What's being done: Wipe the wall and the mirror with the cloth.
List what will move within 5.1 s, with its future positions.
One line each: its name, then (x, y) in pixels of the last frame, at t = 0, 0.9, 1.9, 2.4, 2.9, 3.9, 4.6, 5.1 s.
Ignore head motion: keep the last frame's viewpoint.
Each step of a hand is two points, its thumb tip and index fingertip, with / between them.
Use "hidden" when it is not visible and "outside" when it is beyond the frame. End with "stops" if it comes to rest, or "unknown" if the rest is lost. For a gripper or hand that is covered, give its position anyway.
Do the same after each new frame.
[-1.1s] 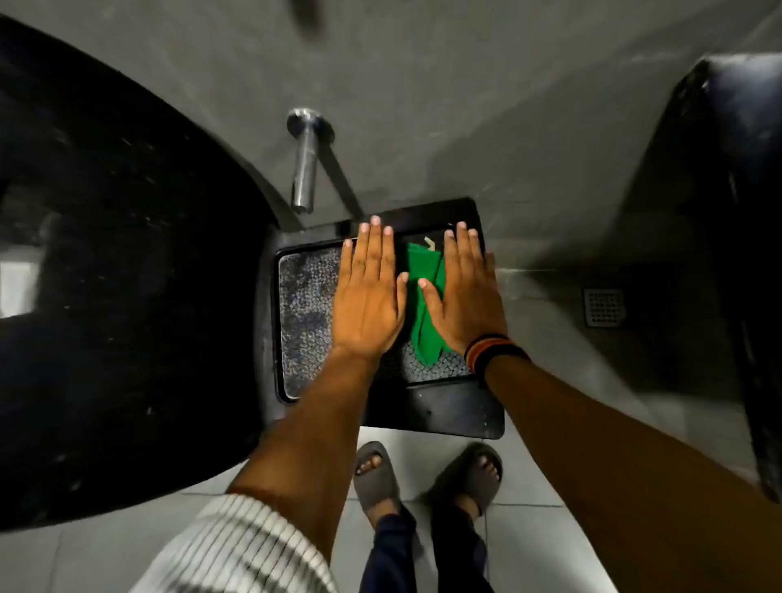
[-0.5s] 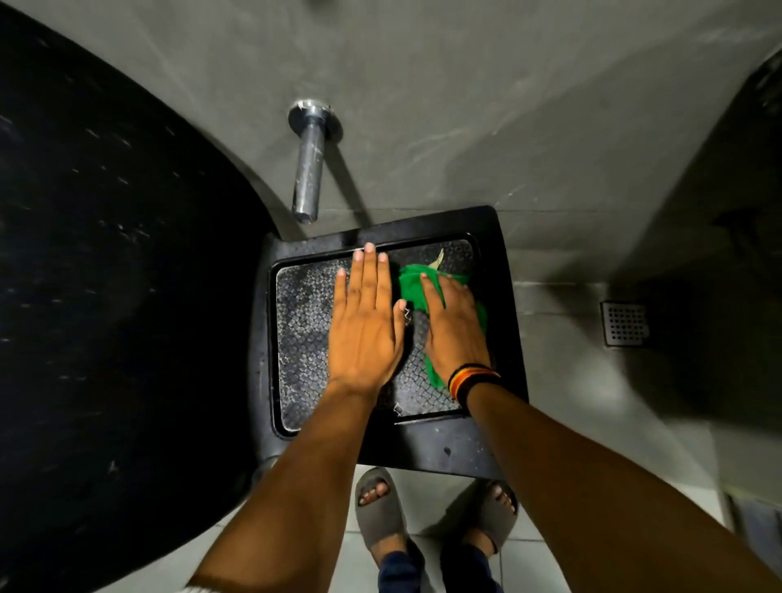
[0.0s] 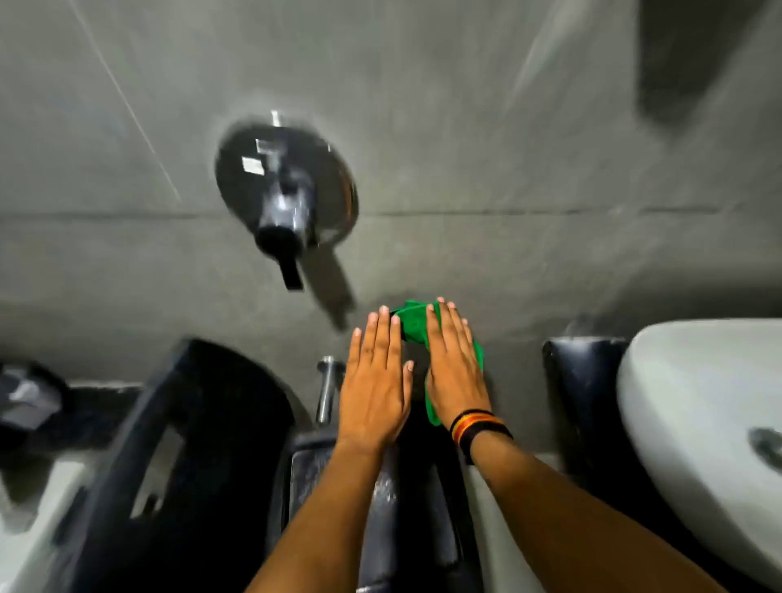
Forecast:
green cloth: (435, 346) hidden hidden outside outside hidden hidden hidden

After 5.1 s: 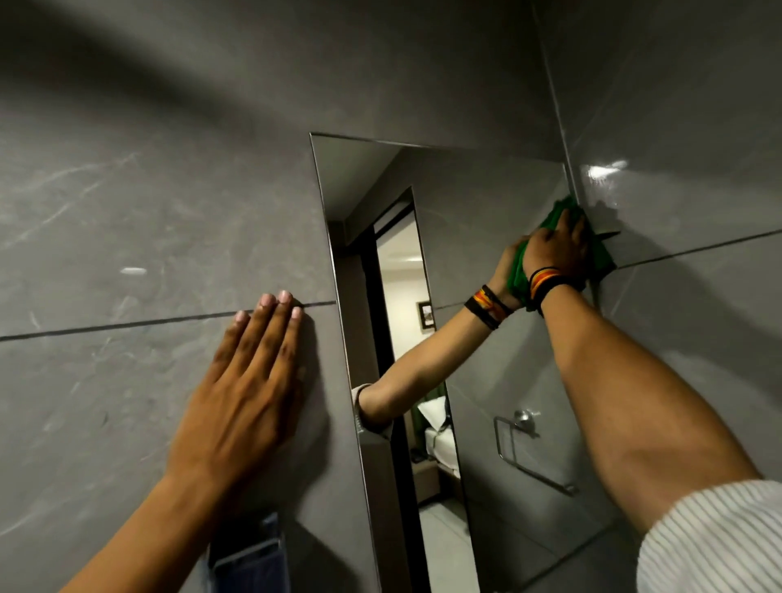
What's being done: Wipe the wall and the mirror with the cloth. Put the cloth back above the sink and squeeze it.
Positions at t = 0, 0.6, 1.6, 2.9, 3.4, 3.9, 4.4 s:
green cloth: (568, 247) (623, 486) (445, 579) (88, 237) (24, 451) outside hidden
left hand: (295, 371)/(287, 310) (299, 374)/(292, 310) (302, 376)/(292, 312) outside outside unknown
right hand: (552, 233)/(571, 214) (614, 466)/(632, 455) outside/(429, 554) (93, 312)/(17, 168) (2, 519)/outside outside unknown

